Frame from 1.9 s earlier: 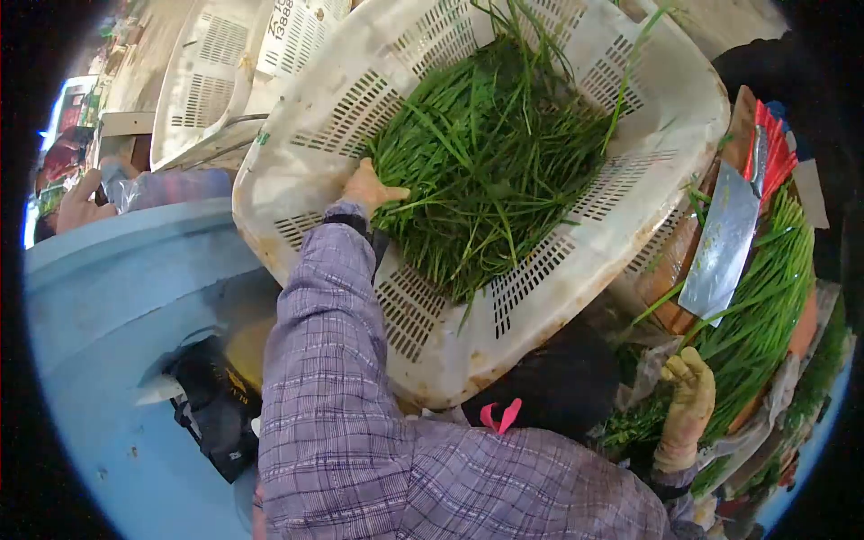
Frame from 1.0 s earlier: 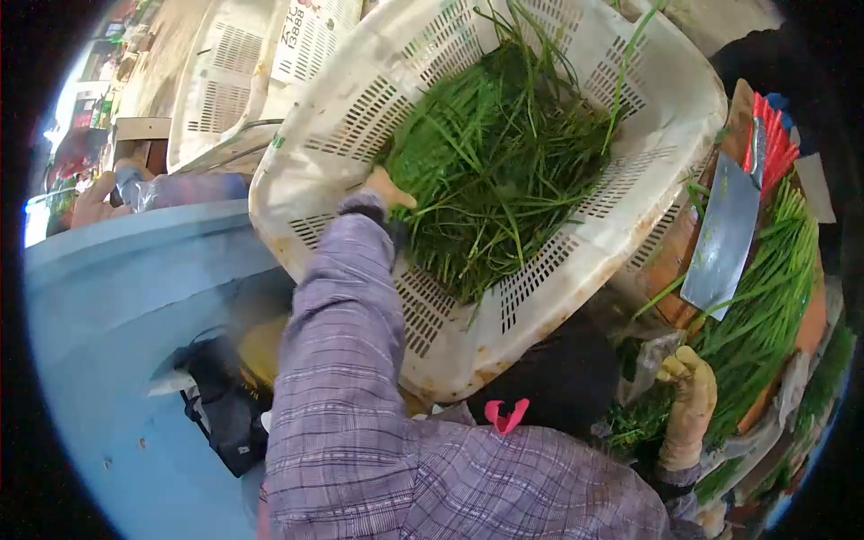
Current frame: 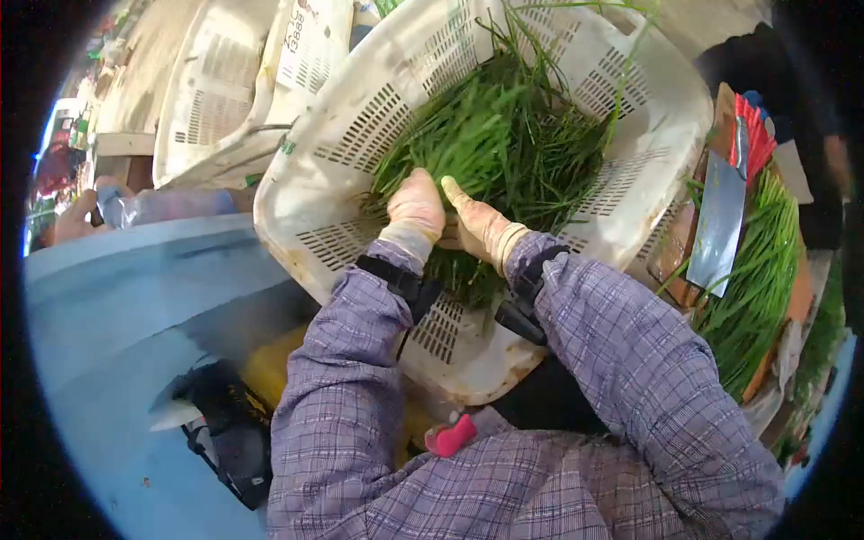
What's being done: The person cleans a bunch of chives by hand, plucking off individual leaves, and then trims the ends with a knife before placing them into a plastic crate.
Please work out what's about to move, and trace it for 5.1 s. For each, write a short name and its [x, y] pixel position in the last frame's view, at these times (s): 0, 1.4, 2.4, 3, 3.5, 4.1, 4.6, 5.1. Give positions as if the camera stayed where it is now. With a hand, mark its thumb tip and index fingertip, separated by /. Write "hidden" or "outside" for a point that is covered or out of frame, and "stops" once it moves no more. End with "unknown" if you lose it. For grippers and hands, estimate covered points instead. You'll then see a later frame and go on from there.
bunch of green chives: [462, 142] [489, 149] [491, 153] [555, 210] [833, 291] [755, 435] [804, 432] [812, 383]
left hand: [431, 205]/[420, 187] [457, 211]/[447, 152] [452, 211]/[430, 148] [426, 189]/[423, 162] [576, 284]/[578, 181] [752, 487]/[761, 456] unknown
right hand: [449, 179]/[431, 204] [473, 174]/[467, 184] [472, 197]/[472, 199] [580, 284]/[544, 272] [777, 494]/[793, 409] outside/[709, 501] unknown

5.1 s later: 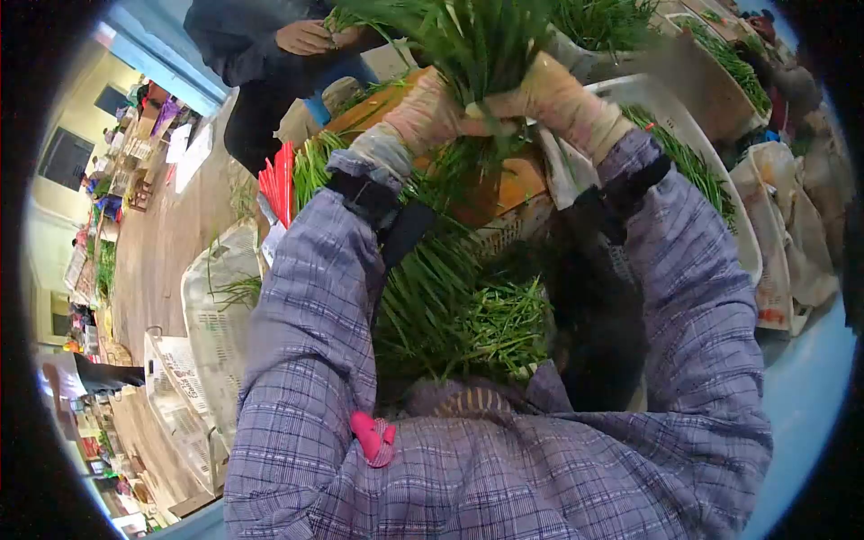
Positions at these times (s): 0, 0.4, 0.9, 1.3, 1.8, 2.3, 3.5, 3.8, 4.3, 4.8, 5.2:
bunch of green chives: [479, 74] [439, 70] [359, 314] [339, 376] [324, 396] [330, 533] [175, 452] [199, 484] [202, 480] [218, 489] [188, 391]
left hand: [473, 91]/[494, 74] [443, 60]/[459, 44] [313, 214]/[306, 184] [213, 288]/[234, 243] [192, 315]/[221, 288] [172, 513]/[196, 490] unknown
right hand: [470, 115]/[465, 71] [446, 139]/[485, 4] [570, 265]/[564, 208] [420, 397]/[408, 317] [418, 459]/[401, 407] [373, 431]/[342, 395] [464, 382]/[449, 353] [316, 456]/[261, 428] [424, 432]/[394, 436] [341, 436]/[301, 435] [448, 415]/[429, 401]

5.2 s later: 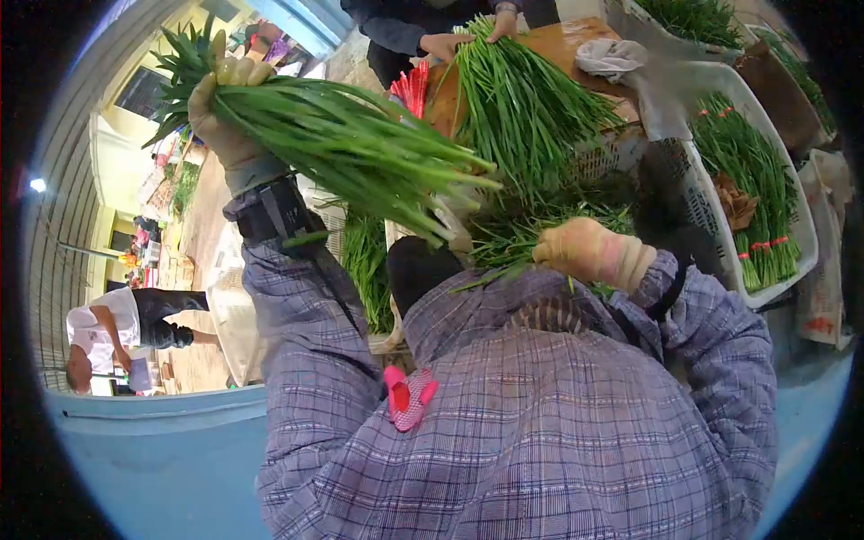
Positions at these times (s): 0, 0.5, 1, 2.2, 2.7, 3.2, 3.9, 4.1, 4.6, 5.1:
bunch of green chives: [337, 139] [417, 105] [450, 80] [445, 68] [443, 51] [451, 58] [473, 75] [481, 75] [477, 69] [468, 55]
left hand: [205, 79]/[230, 29] [285, 11]/[303, 5] outside outside outside outside outside outside outside outside
right hand: [549, 264]/[536, 245] [516, 148]/[509, 117] [524, 150]/[510, 124] [494, 207]/[481, 218] [479, 216]/[472, 191] [524, 232]/[523, 224] [539, 130]/[533, 107] [548, 130]/[543, 105] [559, 225]/[557, 213] [526, 174]/[532, 131]

